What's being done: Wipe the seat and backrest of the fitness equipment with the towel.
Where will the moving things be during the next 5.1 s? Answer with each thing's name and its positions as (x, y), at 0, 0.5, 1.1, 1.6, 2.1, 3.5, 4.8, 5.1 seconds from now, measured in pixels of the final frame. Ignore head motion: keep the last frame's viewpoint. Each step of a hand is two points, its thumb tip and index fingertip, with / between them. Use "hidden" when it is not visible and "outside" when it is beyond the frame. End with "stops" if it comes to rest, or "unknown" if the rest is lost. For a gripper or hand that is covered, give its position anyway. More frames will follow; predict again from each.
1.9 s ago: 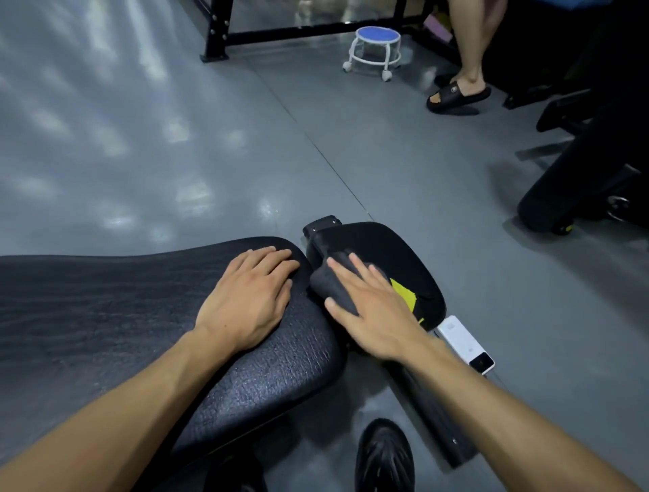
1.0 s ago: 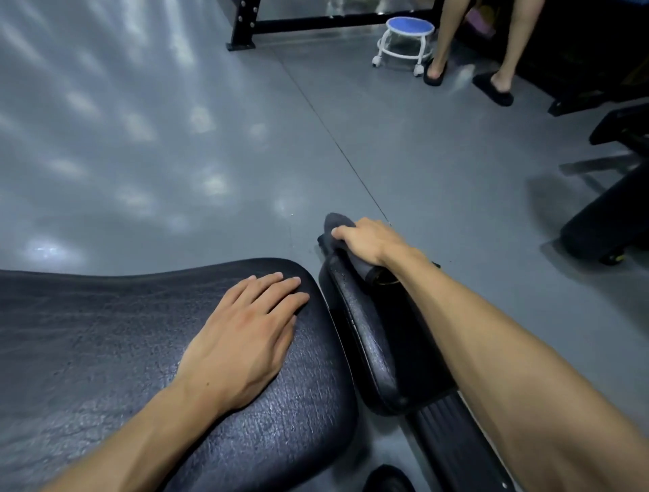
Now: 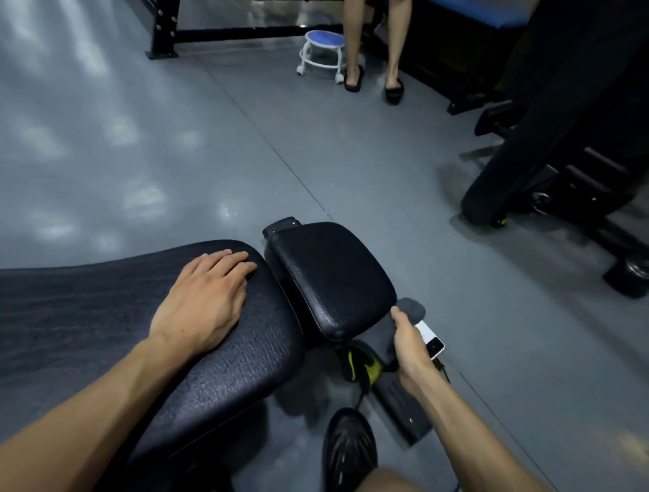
grey and yellow towel: (383, 340) (378, 347) (321, 303) (310, 291) (292, 253) (363, 280) (342, 242) (341, 238)
left hand: (242, 285)/(248, 270) (243, 284)/(251, 269) (179, 327)/(189, 304) (178, 327)/(188, 305) (178, 324)/(190, 301) (225, 315)/(234, 296) (242, 300)/(253, 281) (243, 297)/(255, 280)
right hand: (389, 310)/(379, 320) (383, 318)/(373, 325) (307, 321)/(308, 281) (286, 286)/(285, 240) (257, 242)/(252, 230) (365, 257)/(379, 242) (319, 208)/(326, 227) (317, 216)/(324, 230)

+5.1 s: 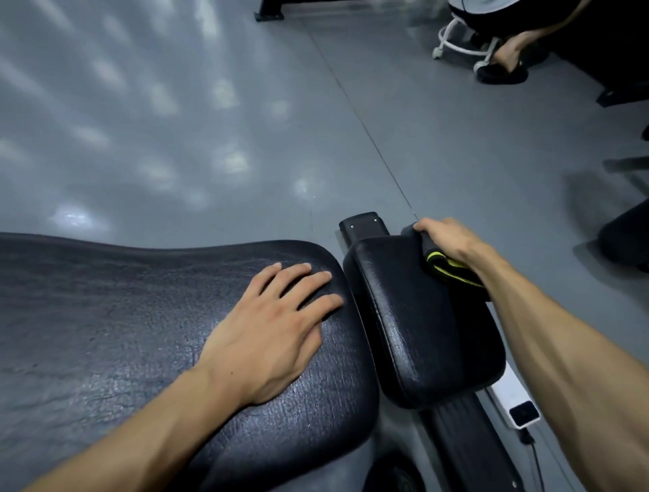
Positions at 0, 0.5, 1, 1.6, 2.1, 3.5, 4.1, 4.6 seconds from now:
grey and yellow towel: (441, 260) (401, 245) (440, 335) (372, 265) (305, 252) (9, 244) (126, 248) (113, 265)
left hand: (317, 325)/(332, 302) (319, 323)/(335, 302) (205, 434)/(238, 388) (152, 387)/(188, 347) (74, 370)/(120, 328) outside outside outside
right hand: (416, 227)/(420, 244) (346, 256)/(338, 248) (399, 365)/(382, 318) (348, 255)/(349, 233) (267, 231)/(273, 245) outside (78, 240)/(120, 243) (49, 276)/(94, 240)

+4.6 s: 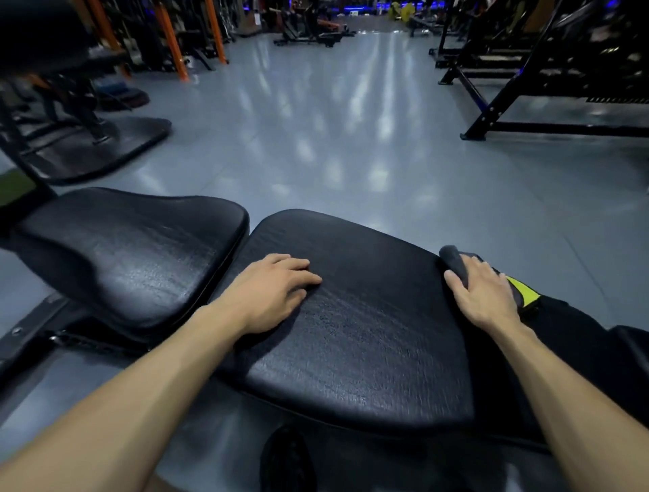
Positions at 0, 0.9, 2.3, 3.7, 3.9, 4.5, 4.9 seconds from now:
grey and yellow towel: (482, 279) (336, 215) (202, 316) (204, 212) (236, 206) (142, 191) (161, 191)
left hand: (305, 289)/(323, 275) (247, 272)/(260, 270) (117, 280)/(150, 273) (82, 216)/(109, 212) (79, 210)/(103, 206) outside/(17, 189) outside
right hand: (452, 273)/(461, 263) (314, 207)/(318, 215) (148, 354)/(172, 357) (174, 224)/(177, 201) (205, 198)/(222, 194) (101, 179)/(126, 187) (135, 184)/(152, 196)

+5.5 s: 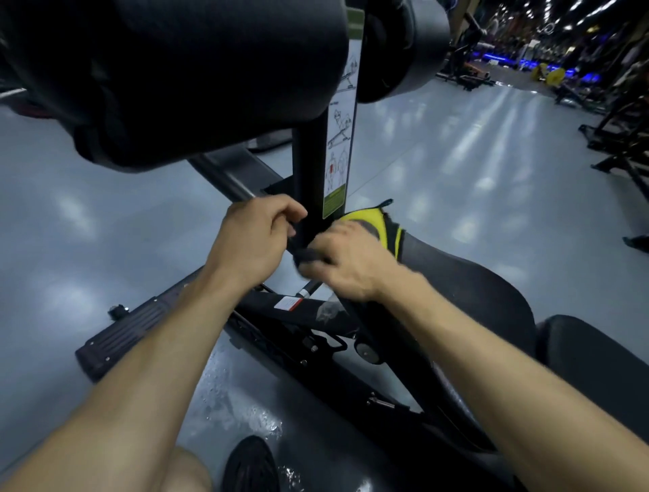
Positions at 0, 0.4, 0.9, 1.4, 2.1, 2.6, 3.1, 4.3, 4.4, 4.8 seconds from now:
grey and yellow towel: (360, 236) (359, 245) (350, 276) (398, 354) (475, 431) (572, 443) (469, 400) outside outside outside
left hand: (274, 215)/(304, 215) (250, 235)/(284, 237) (261, 236)/(293, 237) (287, 242)/(320, 243) (353, 278)/(391, 288) (373, 277)/(408, 289) (406, 282)/(438, 295) (443, 304)/(480, 322) (443, 303)/(480, 322) (460, 311)/(494, 327)
right hand: (304, 265)/(314, 267) (309, 261)/(324, 270) (319, 322)/(332, 311) (364, 416)/(387, 414) outside/(437, 474) (598, 413)/(550, 394) (404, 415)/(409, 369) outside outside outside/(543, 462)

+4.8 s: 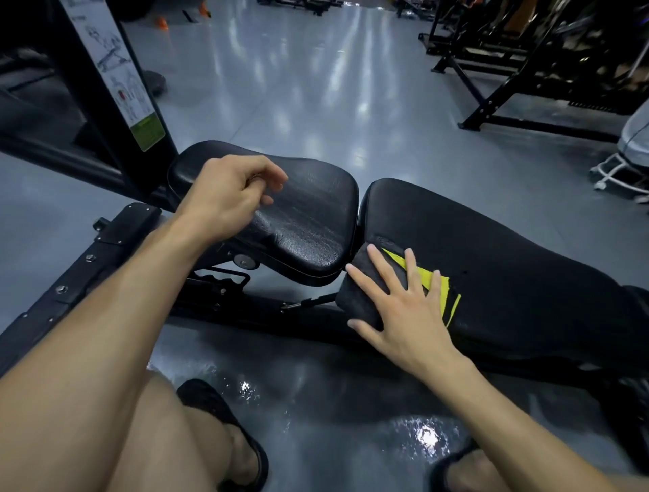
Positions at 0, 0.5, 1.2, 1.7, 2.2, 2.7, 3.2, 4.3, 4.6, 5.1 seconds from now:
grey and yellow towel: (390, 289) (378, 284) (394, 287) (405, 302) (435, 325) (410, 318) (426, 317) (431, 340) (404, 320) (493, 353)
left hand: (257, 178)/(284, 181) (271, 175)/(299, 180) (317, 185)/(342, 192) (311, 192)/(338, 198) (326, 204)/(352, 212) (331, 207)/(357, 214) (381, 232)/(407, 244) (373, 215)/(404, 218) (412, 219)/(446, 224) (473, 231)/(512, 244)
right hand: (353, 324)/(354, 265) (341, 287)/(358, 245) (341, 275)/(362, 224) (353, 298)/(372, 250) (413, 331)/(437, 288) (399, 326)/(420, 284) (416, 316)/(448, 290) (435, 346)/(442, 301) (404, 336)/(408, 286) (496, 344)/(531, 331)

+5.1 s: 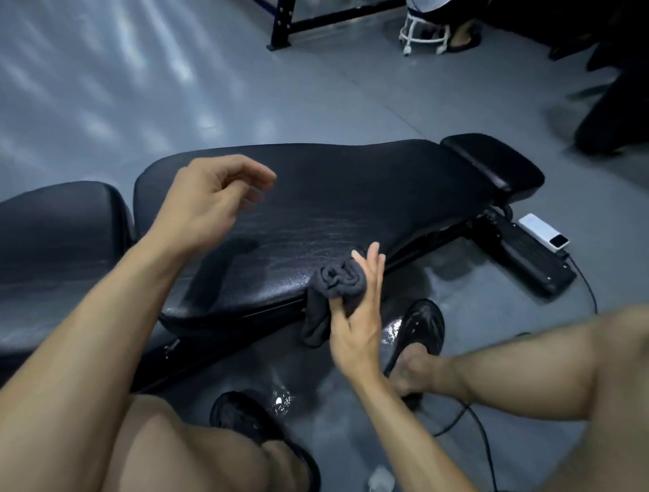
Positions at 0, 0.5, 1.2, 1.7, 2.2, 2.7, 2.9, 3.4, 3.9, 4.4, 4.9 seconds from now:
grey and yellow towel: (333, 294) (365, 263) (436, 213) (472, 208) (509, 178) (589, 158) (544, 179) (526, 178) (534, 185) (539, 198) (540, 175)
left hand: (238, 187)/(274, 182) (288, 185)/(317, 187) (350, 202)/(367, 203) (393, 200)/(403, 195) (442, 187)/(442, 180) (490, 176)/(486, 169) (480, 176)/(471, 172) (473, 180)/(464, 176) stops
right hand: (332, 284)/(355, 250) (389, 238)/(408, 247) (463, 193)/(470, 216) (497, 182)/(491, 206) (532, 130)/(522, 155) (600, 122)/(581, 132) (563, 160)/(550, 158) (548, 150)/(545, 160) (552, 165)/(550, 174) (559, 185)/(539, 196) (542, 149)/(535, 161)

